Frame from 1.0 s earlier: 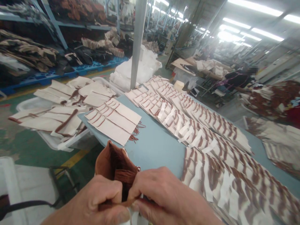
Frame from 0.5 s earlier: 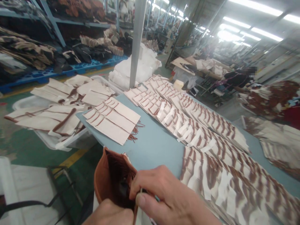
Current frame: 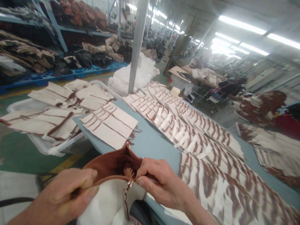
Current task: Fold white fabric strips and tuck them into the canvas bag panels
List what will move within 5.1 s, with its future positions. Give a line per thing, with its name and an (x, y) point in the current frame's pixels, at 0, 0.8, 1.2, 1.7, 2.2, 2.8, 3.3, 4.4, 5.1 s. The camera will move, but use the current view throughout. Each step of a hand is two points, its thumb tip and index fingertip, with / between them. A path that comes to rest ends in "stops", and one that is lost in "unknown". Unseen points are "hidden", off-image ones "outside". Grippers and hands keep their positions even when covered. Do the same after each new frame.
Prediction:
cream canvas bag with brown lining: (115, 187) (131, 194) (128, 191) (126, 192) (128, 191) (123, 189) (122, 186) (119, 188) (116, 182)
left hand: (93, 186)/(75, 202) (124, 179)/(135, 180) (122, 179)/(126, 182) (122, 177)/(122, 188) (125, 177)/(127, 187) (121, 182)/(117, 194) (116, 179)/(118, 188) (107, 199)/(108, 207) (107, 191)/(108, 201)
right hand: (136, 180)/(140, 189) (139, 173)/(147, 180) (136, 174)/(139, 180) (133, 176)/(136, 181) (133, 180)/(137, 186) (130, 184)/(126, 188) (137, 178)/(132, 187) (134, 186)/(130, 192) (124, 192)/(122, 194)

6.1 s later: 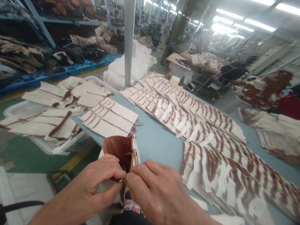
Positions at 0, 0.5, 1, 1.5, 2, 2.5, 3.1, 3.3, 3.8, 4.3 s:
cream canvas bag with brown lining: (120, 174) (115, 183) (113, 188) (115, 180) (116, 178) (117, 177) (115, 178) (114, 181) (110, 183) (112, 184)
left hand: (120, 179)/(121, 192) (116, 185)/(110, 190) (115, 190)/(104, 197) (113, 177)/(107, 186) (117, 166)/(112, 180) (114, 171)/(116, 179) (115, 170)/(116, 177) (114, 171)/(118, 177) unknown
right hand: (129, 180)/(132, 189) (124, 174)/(128, 181) (129, 183)/(130, 184) (131, 176)/(132, 179) (132, 169)/(129, 170) (132, 170)/(127, 169) (125, 172)/(128, 176) (121, 175)/(128, 177) (119, 176)/(126, 178) (120, 179)/(124, 184)

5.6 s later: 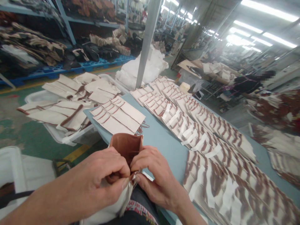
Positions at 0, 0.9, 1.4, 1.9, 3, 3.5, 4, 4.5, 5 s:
cream canvas bag with brown lining: (120, 176) (124, 171) (128, 167) (126, 168) (121, 163) (123, 165) (125, 168) (121, 171) (117, 167)
left hand: (116, 175)/(116, 188) (127, 167)/(125, 181) (129, 162)/(131, 171) (124, 165)/(126, 174) (122, 161)/(129, 169) unknown
right hand: (133, 176)/(133, 173) (137, 167)/(140, 179) (134, 157)/(139, 168) (131, 157)/(137, 167) (137, 163)/(129, 164) (134, 168)/(130, 170) (134, 172)/(131, 174) (137, 175)/(133, 178) (132, 177)/(127, 180)

